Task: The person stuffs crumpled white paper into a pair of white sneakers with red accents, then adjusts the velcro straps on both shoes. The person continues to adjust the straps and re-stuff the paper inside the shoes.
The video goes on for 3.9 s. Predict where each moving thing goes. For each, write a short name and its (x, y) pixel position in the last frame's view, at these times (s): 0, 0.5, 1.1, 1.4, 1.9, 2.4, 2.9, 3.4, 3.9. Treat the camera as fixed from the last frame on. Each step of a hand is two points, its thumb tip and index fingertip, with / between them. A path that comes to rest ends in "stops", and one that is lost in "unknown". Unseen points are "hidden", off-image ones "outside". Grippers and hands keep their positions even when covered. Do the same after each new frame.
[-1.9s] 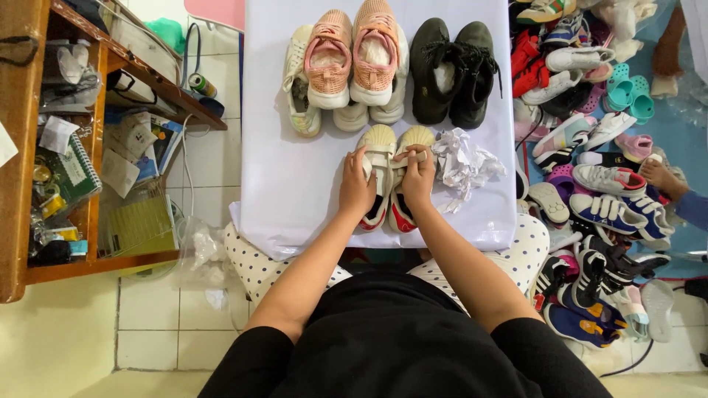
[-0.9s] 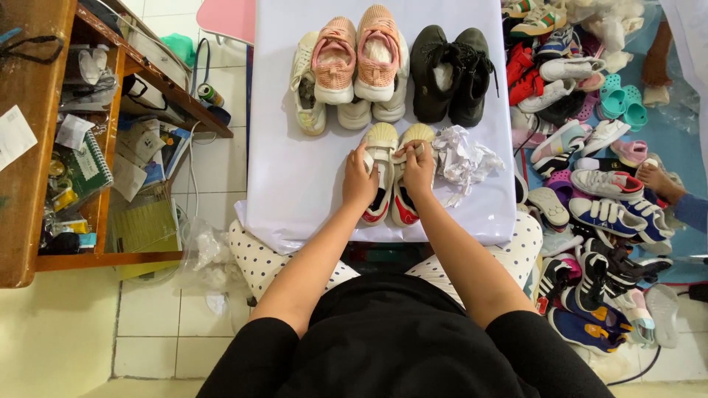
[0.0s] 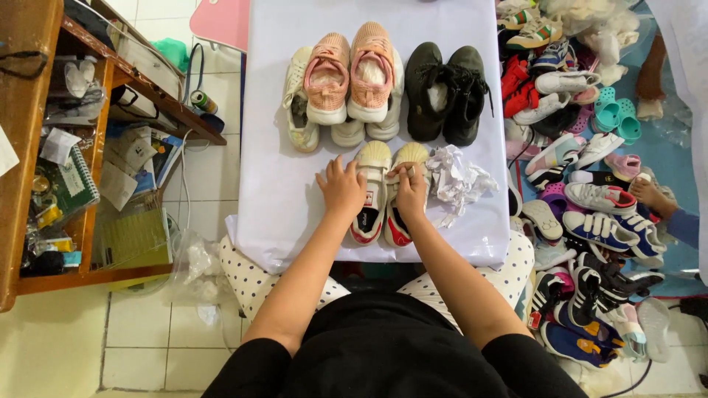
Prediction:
left hand: (361, 175)/(356, 164) (376, 171)/(375, 158) (371, 172)/(361, 165) (367, 168)/(360, 168) (363, 170)/(364, 164) (374, 165)/(373, 165) (381, 164)/(377, 160) (375, 170)/(380, 166) (382, 169)/(381, 169)
right hand: (406, 167)/(396, 168) (406, 167)/(396, 168) (405, 168)/(395, 169) (396, 170)/(390, 171) (374, 172)/(370, 159) (377, 172)/(375, 160) (380, 167)/(378, 158) (407, 160)/(395, 161) (406, 160)/(399, 154)

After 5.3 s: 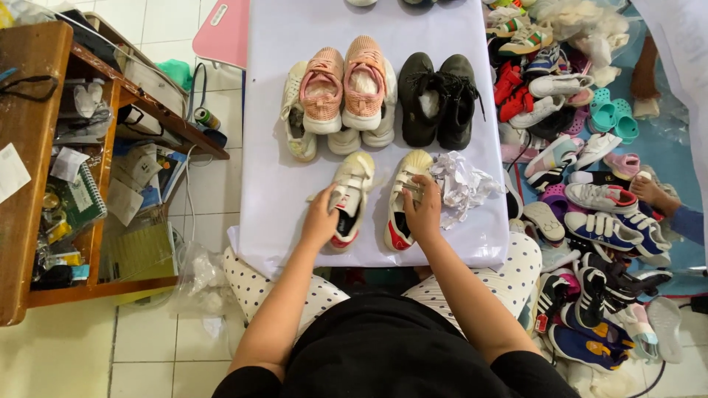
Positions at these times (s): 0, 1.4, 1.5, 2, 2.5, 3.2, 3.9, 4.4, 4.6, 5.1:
white velcro sneaker with red heel: (350, 199) (315, 205) stops
white velcro sneaker with red heel: (407, 200) (405, 201) (402, 204) (380, 210) stops
left hand: (333, 210)/(335, 182) (309, 226)/(292, 194) (306, 221)/(286, 186) (385, 217)/(394, 205) (387, 220)/(394, 208) (390, 223)/(388, 212) (391, 213)/(389, 211) (381, 213)/(382, 212) (378, 213)/(380, 212) (345, 201)/(353, 203)
right hand: (404, 190)/(415, 180) (418, 218)/(425, 190) (411, 219)/(420, 193) (392, 222)/(398, 210) (390, 218)/(398, 215) (390, 221)/(395, 213) (392, 220)/(392, 207) stops

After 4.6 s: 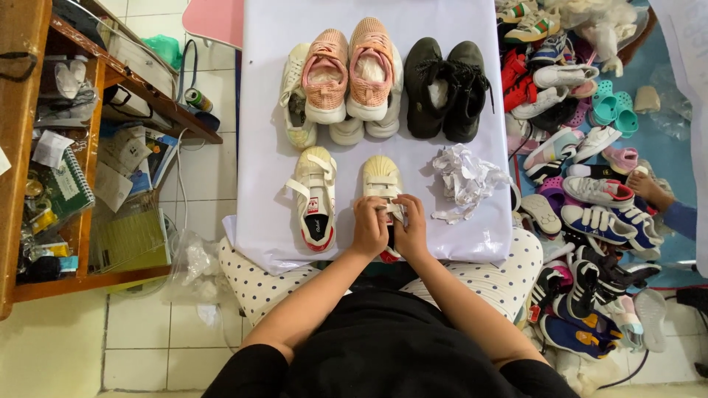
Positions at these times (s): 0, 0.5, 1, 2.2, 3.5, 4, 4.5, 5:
left hand: (383, 209)/(384, 208) (349, 196)/(357, 199) (375, 204)/(364, 194) (396, 204)/(392, 192) (397, 195)/(383, 191) (391, 194)/(383, 198) (363, 187)/(365, 198) (398, 195)/(375, 189)

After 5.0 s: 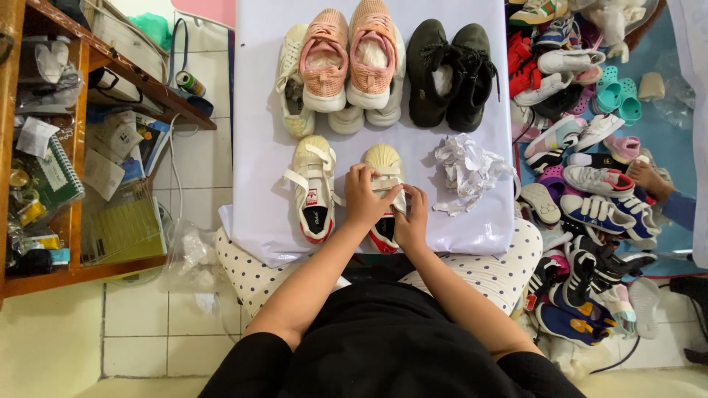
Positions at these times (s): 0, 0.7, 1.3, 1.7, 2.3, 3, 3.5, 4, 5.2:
left hand: (400, 186)/(376, 179) (388, 180)/(378, 184) (381, 180)/(373, 189) (379, 176)/(375, 182) (361, 176)/(352, 156) (402, 177)/(398, 167) (404, 177)/(393, 167) (400, 174)/(393, 166) (356, 156)/(351, 157)

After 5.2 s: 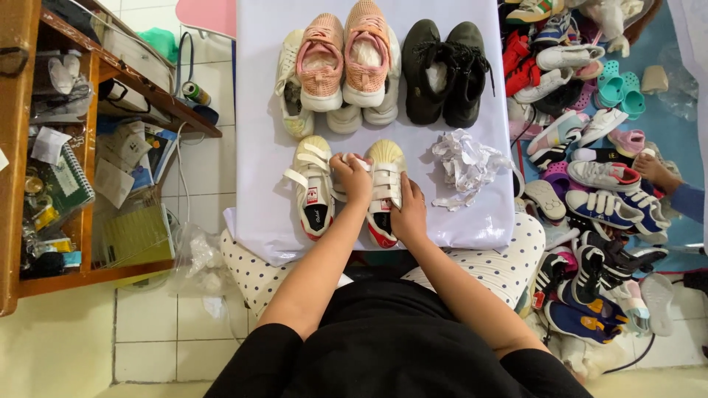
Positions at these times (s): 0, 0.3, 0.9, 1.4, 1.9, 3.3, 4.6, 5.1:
left hand: (353, 153)/(349, 155) (375, 157)/(373, 154) (384, 179)/(366, 178) (366, 178)/(362, 171) (362, 178)/(358, 177) (366, 176)/(363, 178) (370, 191)/(375, 185) (367, 188)/(367, 186)
right hand: (394, 202)/(404, 173) (393, 203)/(404, 177) (400, 211)/(408, 188) (400, 213)/(411, 190) (397, 193)/(404, 172) (397, 166)/(397, 165) (384, 185)/(387, 184) (423, 181)/(409, 178)

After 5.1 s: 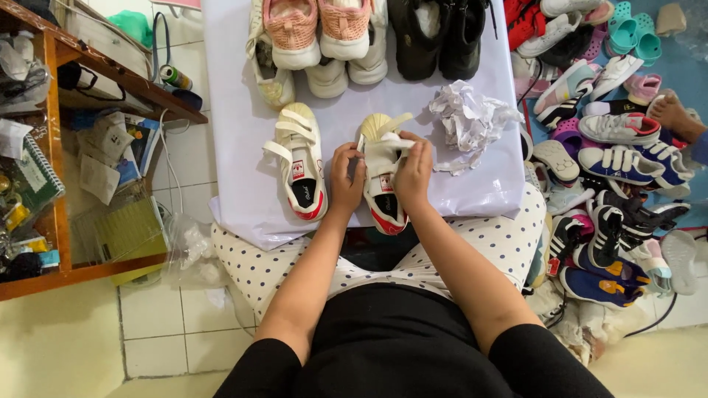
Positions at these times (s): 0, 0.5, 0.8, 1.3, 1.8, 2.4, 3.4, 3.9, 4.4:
left hand: (361, 159)/(361, 157) (364, 172)/(358, 156) (361, 165)/(356, 157) (359, 166)/(358, 156) (356, 166)/(357, 157) (352, 167)/(356, 156) (352, 167)/(356, 155) (309, 155)/(297, 140) (313, 181)/(279, 139)
right hand: (424, 146)/(407, 144) (380, 151)/(396, 165) (373, 170)/(371, 164) (375, 173)/(378, 167) (408, 158)/(398, 153) (419, 155)/(408, 157) (427, 152)/(412, 151) (400, 167)/(405, 150) (401, 165)/(404, 149)

